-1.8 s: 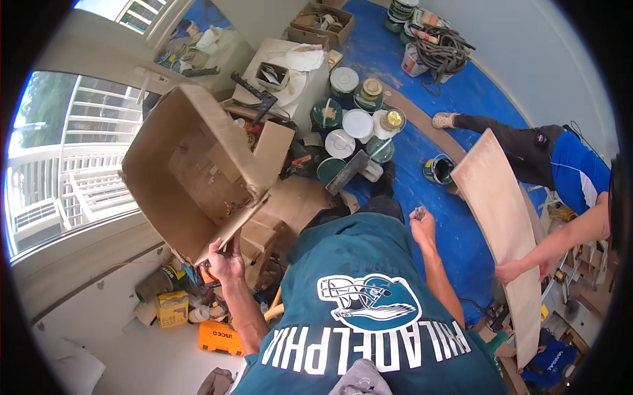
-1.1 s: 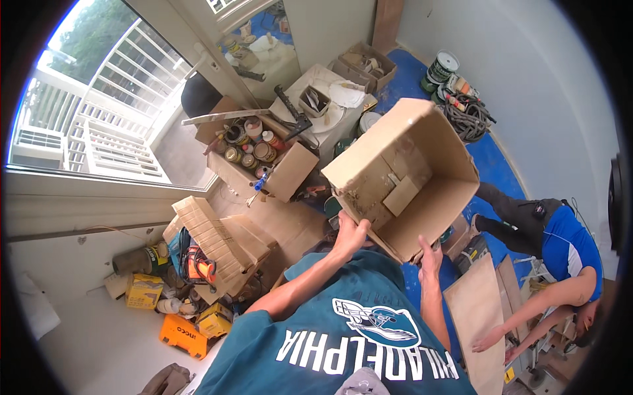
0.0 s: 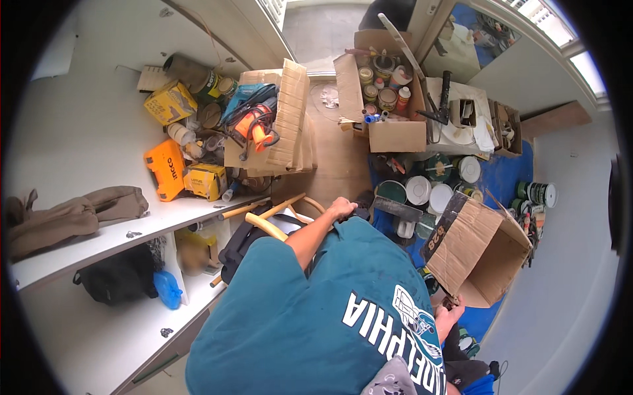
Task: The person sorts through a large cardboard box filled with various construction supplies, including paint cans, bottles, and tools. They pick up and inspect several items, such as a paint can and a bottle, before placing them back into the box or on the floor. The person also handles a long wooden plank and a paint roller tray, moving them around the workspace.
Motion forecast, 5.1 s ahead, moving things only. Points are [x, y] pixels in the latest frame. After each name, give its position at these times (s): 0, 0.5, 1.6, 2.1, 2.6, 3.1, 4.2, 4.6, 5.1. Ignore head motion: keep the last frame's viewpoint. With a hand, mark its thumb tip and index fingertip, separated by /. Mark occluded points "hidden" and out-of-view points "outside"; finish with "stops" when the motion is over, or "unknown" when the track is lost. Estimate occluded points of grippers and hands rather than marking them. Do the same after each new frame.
large open cardboard box: [478, 250] [479, 231] [495, 197] [484, 207] [481, 236] [485, 254] [475, 205] [461, 176] [460, 153]
small metal hand tool: [450, 301] [463, 287] [497, 269] [491, 274] [473, 290] [455, 289] [452, 280] [450, 276] [460, 305]
left hand: [357, 208]/[350, 213] [344, 204]/[334, 199] [399, 256]/[392, 248] [396, 259]/[389, 250] [440, 277]/[440, 246] outside/[584, 263] [440, 220]/[426, 217] [413, 192]/[413, 195] [417, 183]/[414, 183]
right hand: [451, 300]/[456, 296] [468, 283]/[470, 283] [500, 254]/[496, 250] [494, 261]/[490, 256] [479, 279]/[480, 283] [462, 282]/[462, 289] [455, 266]/[460, 263] [450, 270]/[449, 267] [463, 302]/[460, 298]

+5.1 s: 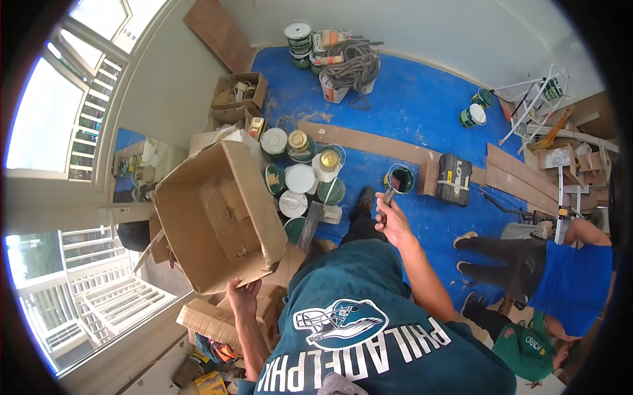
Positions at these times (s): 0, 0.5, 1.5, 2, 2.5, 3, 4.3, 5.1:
large open cardboard box: [220, 215] [238, 169] [417, 62] [421, 65] [414, 70] [399, 66] stops
small metal hand tool: [385, 201] [452, 187] [461, 174] [478, 129] [497, 95] [485, 63] [442, 21] [449, 73]
left hand: [235, 279]/[242, 270] [261, 220]/[272, 208] [411, 82]/[414, 90] [421, 78]/[415, 86] [419, 87]/[419, 91] [429, 71]/[426, 79] outside [439, 70]/[445, 73]
right hand: [378, 201]/[378, 198] [443, 186]/[444, 195] [459, 167]/[460, 170] [477, 124]/[478, 133] [494, 97]/[496, 96] [484, 65]/[485, 66] [446, 25]/[441, 23] [440, 12]/[436, 13]

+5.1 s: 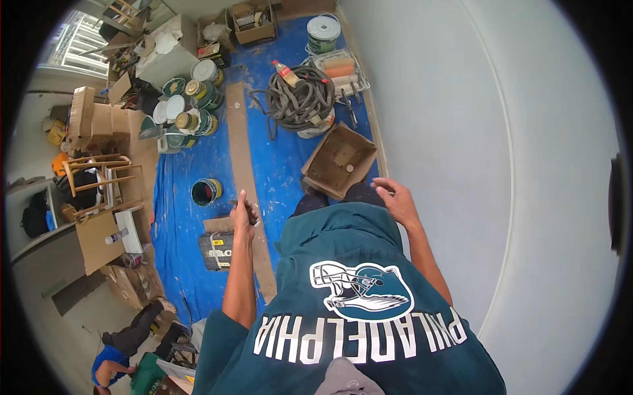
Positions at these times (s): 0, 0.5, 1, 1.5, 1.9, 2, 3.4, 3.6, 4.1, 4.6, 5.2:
small metal hand tool: [249, 211] [269, 269] [269, 241] [270, 251] [275, 255] [276, 255] hidden hidden [277, 166] hidden hidden
left hand: [244, 195]/[247, 204] [261, 251]/[263, 256] [269, 221]/[270, 230] [269, 232]/[268, 239] [270, 238]/[270, 245] [271, 238]/[271, 245] [276, 230]/[278, 239] [271, 229]/[274, 234] [286, 158]/[282, 162] [323, 109]/[311, 98] [315, 116]/[306, 104]
right hand: [378, 190]/[374, 181] [384, 186]/[382, 183] [405, 213]/[407, 221] [397, 212]/[399, 220] [401, 203]/[403, 211] [402, 203]/[404, 210] [397, 193]/[398, 193] [402, 194]/[404, 194] [391, 146]/[394, 150] [370, 101]/[370, 107] [374, 97]/[372, 100]

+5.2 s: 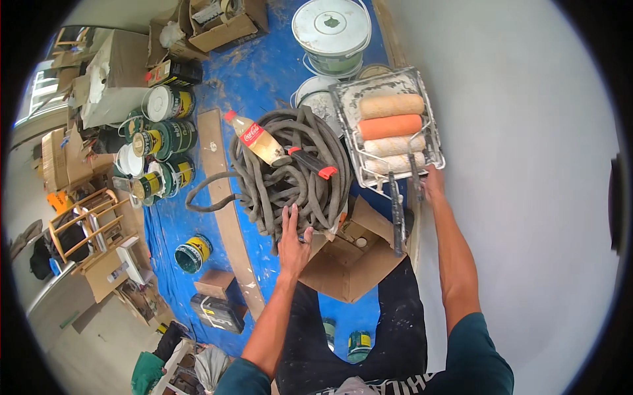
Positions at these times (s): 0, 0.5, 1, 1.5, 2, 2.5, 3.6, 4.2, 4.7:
paint tray with rollers: [389, 126] [404, 127] [278, 208] [193, 254] [186, 279] [176, 274] [194, 270] [199, 300] [195, 295]
green paint bucket with white lid: [331, 34] [331, 34] [331, 34] [335, 31] [363, 127] [353, 284] [322, 275] stops
green paint bucket with stained white lid: hidden hidden [303, 65] [303, 65] [303, 65] [303, 65] [303, 65] [336, 42] [351, 144]
left hand: [311, 229]/[294, 203] [313, 226]/[292, 206] [299, 268]/[303, 250] [212, 305]/[223, 284] [206, 327]/[214, 306] [194, 323]/[200, 302] [219, 320]/[227, 301] [221, 351]/[228, 334] [221, 341]/[228, 324]
right hand: [426, 164]/[420, 163] [460, 169]/[454, 173] [405, 210]/[398, 218] [330, 1]/[355, 4] [400, 107]/[407, 117] [367, 297]/[369, 295] [395, 158]/[397, 161] [341, 9]/[349, 10] [427, 50]/[413, 46]

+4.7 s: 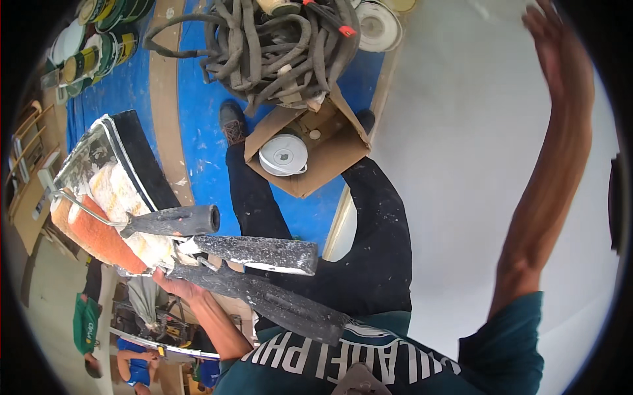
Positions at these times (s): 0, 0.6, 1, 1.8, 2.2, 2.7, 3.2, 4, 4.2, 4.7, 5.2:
paint tray with rollers: [117, 202] [105, 196] [113, 196] [124, 197] [132, 195] [210, 169] [333, 136] [342, 219] [340, 214] [350, 210] [342, 208]
green paint bucket with stained white lid: [377, 18] [339, 186] [344, 169] [327, 134] stops
left hand: [157, 268]/[162, 239] [137, 272]/[139, 243] [142, 275]/[145, 244] [148, 282]/[152, 250] [146, 283]/[153, 251] [184, 275]/[188, 233] [257, 195]/[256, 165] [321, 238]/[296, 213] [322, 232]/[299, 208] [330, 228]/[313, 204] [318, 229]/[306, 210]

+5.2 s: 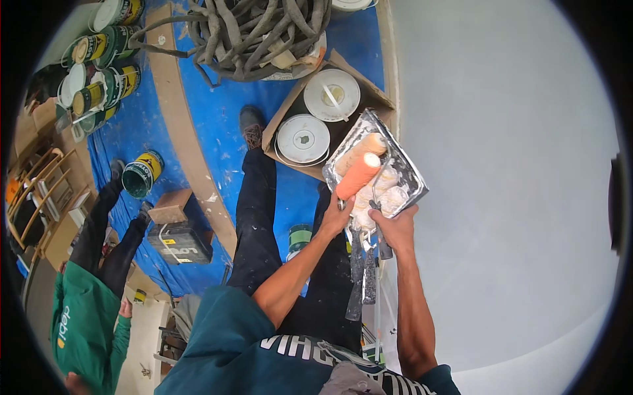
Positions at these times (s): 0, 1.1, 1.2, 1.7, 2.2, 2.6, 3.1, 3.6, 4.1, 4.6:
paint tray with rollers: [374, 170] [358, 142] [358, 142] [361, 134] [360, 140] [355, 139] [362, 133] [358, 142] stops
small metal hand tool: hidden hidden hidden [263, 163] [256, 194] [263, 190] [276, 100] [353, 204] [363, 171] [367, 157]
left hand: [355, 197]/[340, 185] [283, 141]/[277, 140] [300, 127]/[287, 121] [276, 158]/[258, 149] [269, 185]/[270, 193] [275, 182]/[280, 189] [285, 101]/[287, 93] [354, 211]/[361, 196] [307, 123]/[295, 117] [350, 184]/[339, 164]
right hand: [372, 210]/[402, 204] [372, 176]/[378, 176] [356, 173]/[362, 171] [323, 171]/[338, 150] [353, 145]/[357, 132] [344, 153]/[345, 134] [327, 138]/[328, 124] [356, 170]/[356, 171] [365, 181]/[370, 173] [372, 162]/[374, 160]

